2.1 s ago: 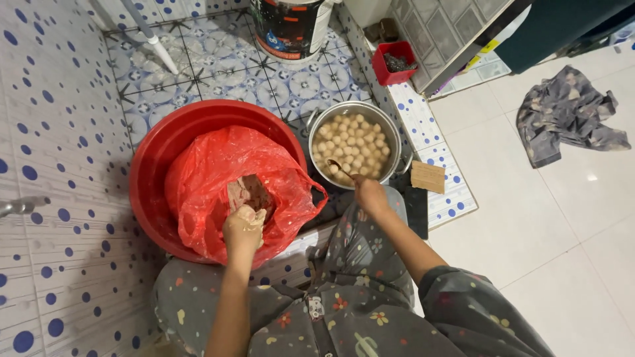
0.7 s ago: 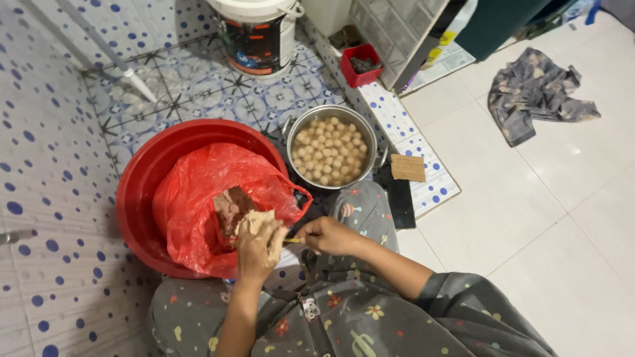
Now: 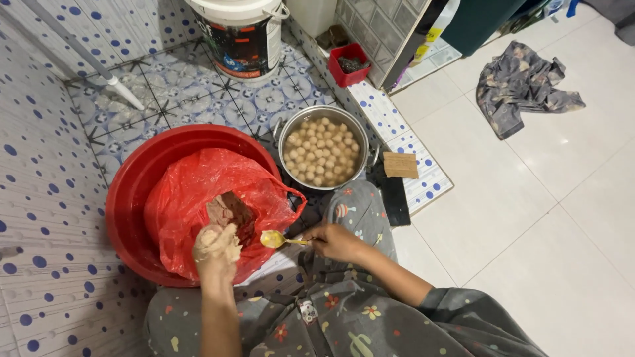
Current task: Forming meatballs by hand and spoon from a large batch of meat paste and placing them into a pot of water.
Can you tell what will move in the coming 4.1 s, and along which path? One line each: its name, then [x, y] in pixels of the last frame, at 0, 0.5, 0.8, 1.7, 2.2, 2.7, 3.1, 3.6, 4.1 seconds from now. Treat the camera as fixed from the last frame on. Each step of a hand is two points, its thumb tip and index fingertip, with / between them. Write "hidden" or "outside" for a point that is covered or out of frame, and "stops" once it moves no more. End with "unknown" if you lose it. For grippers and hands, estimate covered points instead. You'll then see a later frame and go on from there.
gold metal spoon: [287, 240] [287, 235] [287, 235] [294, 237] [294, 238] [293, 230] [258, 228] [259, 241] [318, 192]
handful of meat paste: [219, 242] [227, 240] [228, 246] [233, 247] [238, 243] [240, 248] [244, 246] stops
shaped meatball: hidden hidden hidden hidden hidden hidden [242, 242] [246, 241] [303, 186]
left hand: [229, 227]/[217, 230] [225, 226]/[233, 227] [245, 234]/[234, 237] [246, 230]/[240, 244] [256, 230]/[247, 224] [243, 230]/[239, 235] [269, 241]/[254, 232] [264, 240]/[258, 238] [261, 238]/[254, 243]
right hand: [314, 244]/[305, 243] [311, 241]/[306, 241] [313, 241]/[306, 241] [318, 244]/[310, 241] [318, 245]/[311, 243] [316, 240]/[310, 237] [291, 238]/[281, 231] [286, 248]/[275, 244] [339, 204]/[335, 208]

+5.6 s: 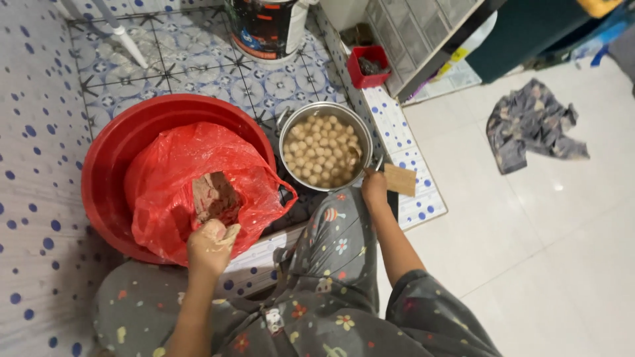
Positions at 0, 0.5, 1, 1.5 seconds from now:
gold metal spoon: [360, 162] [299, 192] [263, 291] [256, 324]
handful of meat paste: [217, 236] [211, 240] [207, 288] [192, 317]
left hand: [237, 228]/[225, 236] [212, 226]/[198, 242] [239, 275]/[229, 274] [162, 298]/[181, 310]
right hand: [368, 177]/[365, 172] [326, 205]/[319, 200] [279, 289]/[265, 290] [298, 339]/[279, 325]

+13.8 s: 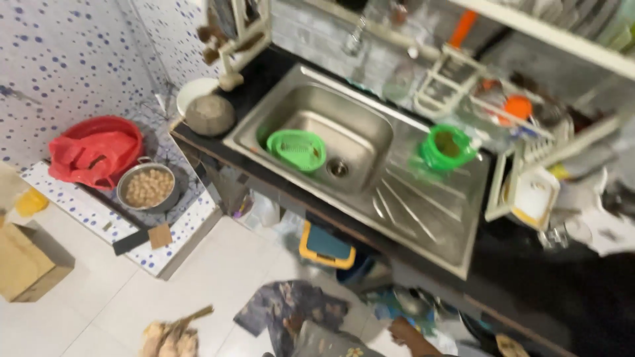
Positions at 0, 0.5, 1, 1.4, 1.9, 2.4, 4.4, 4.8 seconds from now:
gold metal spoon: [189, 318] [49, 304] outside outside outside outside [33, 45] [81, 60]
handful of meat paste: [170, 341] [17, 334] outside outside outside outside [8, 33] [65, 48]
right hand: [381, 322]/[387, 326] [295, 248]/[295, 244] [234, 236]/[237, 234] [186, 202]/[192, 203] [128, 178]/[137, 176] [116, 192]/[128, 196] unknown

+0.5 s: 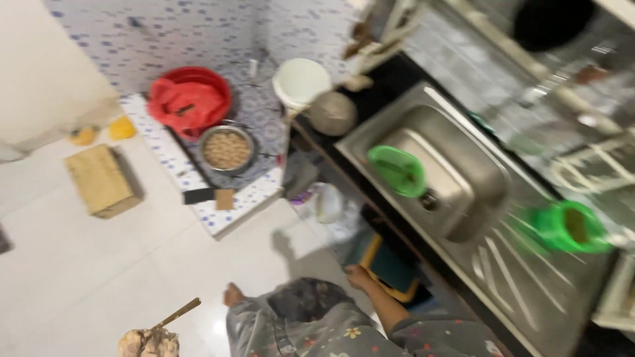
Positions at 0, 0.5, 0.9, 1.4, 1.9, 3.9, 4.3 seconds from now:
gold metal spoon: [156, 300] [14, 250] outside outside [25, 24] [155, 26] [189, 45]
handful of meat paste: [131, 323] outside outside outside outside [137, 11] [177, 31]
right hand: [344, 276]/[344, 271] [296, 254]/[296, 250] [258, 208]/[261, 210] [211, 172]/[217, 171] [198, 183]/[206, 187] unknown

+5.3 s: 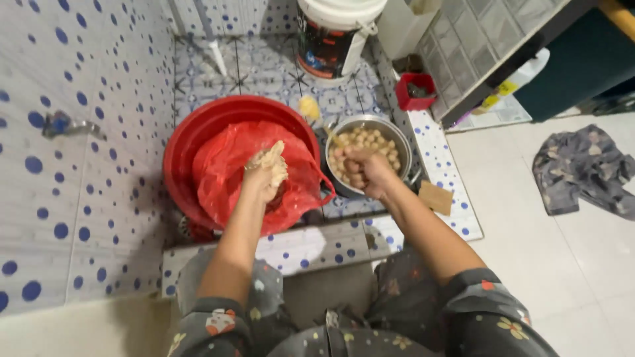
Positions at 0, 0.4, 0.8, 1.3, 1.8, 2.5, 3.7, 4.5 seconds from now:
gold metal spoon: [325, 130] [360, 129] [392, 111] [386, 112] [372, 114] [327, 136] [291, 174] [295, 163]
handful of meat paste: [268, 164] [262, 176] [253, 182] [254, 170] [264, 163] stops
left hand: [281, 148]/[276, 159] [280, 167]/[272, 179] [268, 175]/[262, 169] [260, 152]/[264, 162] [286, 165]/[273, 161] [279, 160]/[270, 160] [275, 163]/[267, 154] [274, 155]/[268, 154]
right hand: [347, 153]/[338, 155] [367, 155]/[361, 154] [401, 144]/[391, 137] [395, 139]/[386, 132] [383, 143]/[374, 136] [346, 159]/[339, 155] [319, 191]/[308, 184] [319, 182]/[308, 173]

